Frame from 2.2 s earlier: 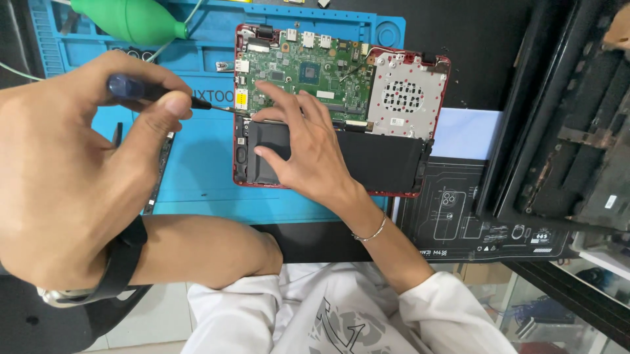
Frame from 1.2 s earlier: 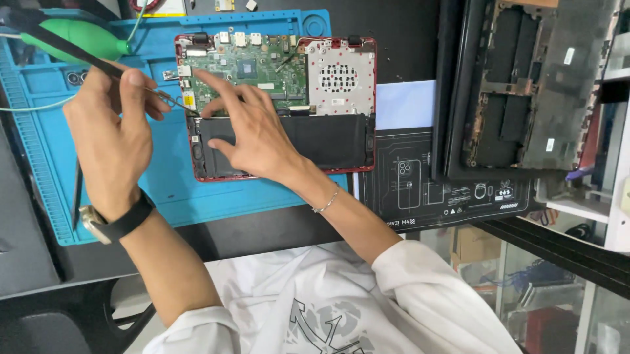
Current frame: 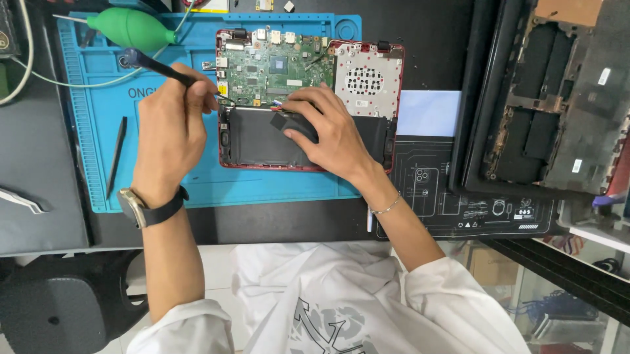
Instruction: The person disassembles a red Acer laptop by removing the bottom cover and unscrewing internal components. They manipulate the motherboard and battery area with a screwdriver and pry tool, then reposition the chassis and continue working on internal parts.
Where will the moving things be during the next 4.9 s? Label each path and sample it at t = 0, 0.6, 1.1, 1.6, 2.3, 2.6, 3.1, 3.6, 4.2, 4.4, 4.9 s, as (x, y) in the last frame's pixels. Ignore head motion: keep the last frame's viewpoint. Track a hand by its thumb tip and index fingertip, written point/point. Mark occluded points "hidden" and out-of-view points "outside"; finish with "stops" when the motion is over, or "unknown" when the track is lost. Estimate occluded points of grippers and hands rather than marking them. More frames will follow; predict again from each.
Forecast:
dark blue-handled precision screwdriver: (183, 79) (183, 78) (187, 99) (183, 99) (188, 94) (194, 91) (178, 97) (183, 98) (188, 96) (190, 96) (208, 104)
left hand: (202, 75)/(208, 90) (202, 78)/(208, 92) (209, 99)/(202, 99) (200, 100)/(197, 100) (208, 99)/(188, 67) (207, 97)/(201, 94) (187, 95)/(163, 82) (191, 99)/(171, 85) (195, 98)/(174, 80) (196, 99)/(170, 97) (201, 108)/(193, 96)

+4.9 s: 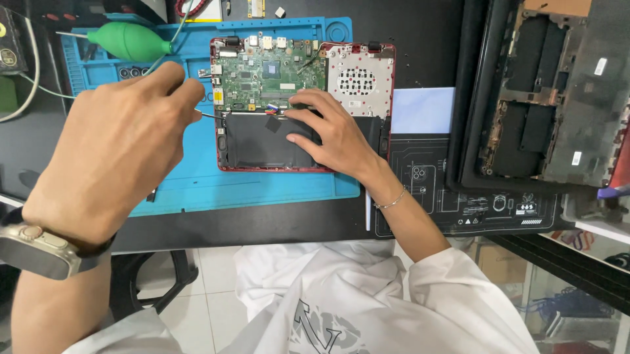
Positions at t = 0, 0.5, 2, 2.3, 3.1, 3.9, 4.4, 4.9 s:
dark blue-handled precision screwdriver: (197, 112) (195, 115) (187, 118) (188, 115) (296, 70) (268, 39) (245, 44) (235, 49)
left hand: (190, 117)/(182, 104) (193, 120)/(176, 109) (184, 124)/(164, 111) (172, 125)/(166, 107) (282, 68)/(273, 66) (247, 37)/(242, 36) (222, 38)/(210, 50) (209, 45)/(201, 59)
right hand: (290, 140)/(289, 116) (290, 139)/(289, 115) (289, 140)/(287, 117) (289, 140)/(287, 116) (359, 88)/(358, 76) (415, 65)/(416, 49) (343, 126)/(347, 116) (332, 142)/(348, 126)

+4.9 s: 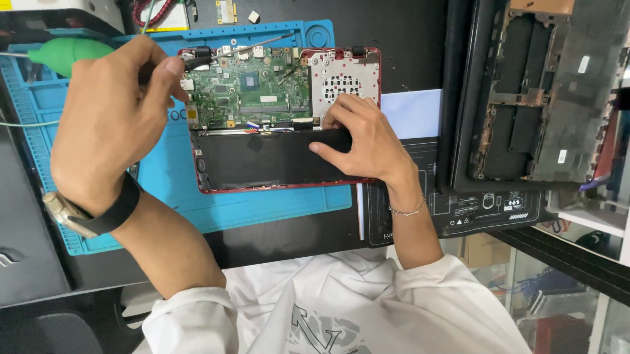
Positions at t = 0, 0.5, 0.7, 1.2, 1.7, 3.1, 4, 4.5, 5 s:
dark blue-handled precision screwdriver: (205, 61) (194, 57) (175, 44) (176, 40) (188, 42) (181, 77) (155, 108) (128, 115) (110, 131)
flat black laptop battery: (283, 157) (291, 161) (298, 125) (382, 50) (393, 49) (537, 100) stops
left hand: (175, 60)/(168, 74) (164, 60)/(156, 76) (150, 45)/(147, 69) (146, 38)/(141, 67) (158, 42)/(150, 69) (158, 76)/(149, 82) (139, 106)/(121, 96) (123, 117)/(104, 108) (100, 128)/(80, 122)
right hand: (316, 148)/(332, 131) (347, 144)/(341, 132) (366, 111)/(358, 101) (418, 65)/(408, 48) (433, 65)/(424, 46) (543, 145)/(560, 130) (299, 137)/(305, 106) (300, 120)/(302, 107) (301, 117)/(300, 102)

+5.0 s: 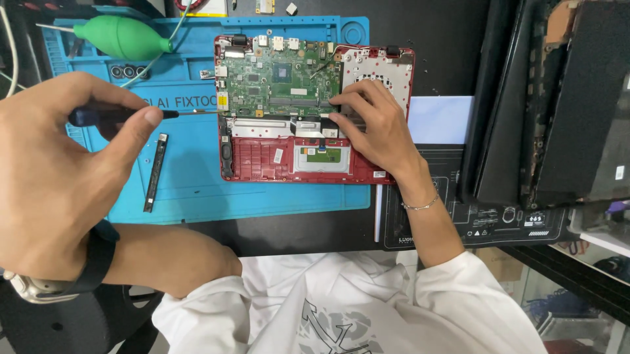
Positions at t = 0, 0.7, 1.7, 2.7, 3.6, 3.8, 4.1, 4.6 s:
dark blue-handled precision screwdriver: (162, 114) (188, 77) (208, 14) (150, 25) (201, 18) (205, 19) (232, 26) (227, 26)
left hand: (154, 110)/(137, 103) (168, 88)/(159, 79) (184, 15)/(196, 11) (113, 24)/(121, 19) (174, 13)/(180, 13) (189, 35)/(190, 24) (220, 30)/(216, 27) (188, 24)/(180, 12)
right hand: (334, 116)/(335, 102) (359, 105)/(369, 88) (335, 122)/(345, 70) (322, 116)/(332, 53) stops

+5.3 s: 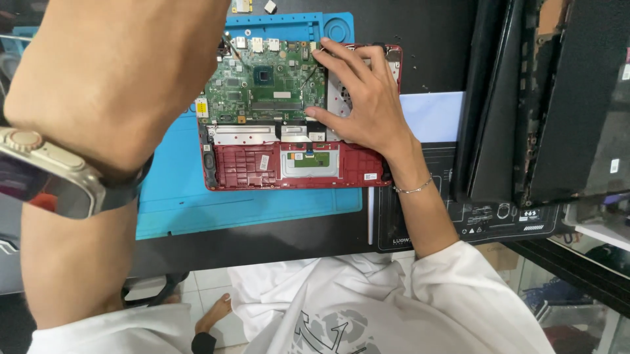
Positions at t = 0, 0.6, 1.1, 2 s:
left hand: (178, 18)/(180, 20) (184, 24)/(187, 24) (180, 29)/(194, 19) (178, 31)/(188, 24)

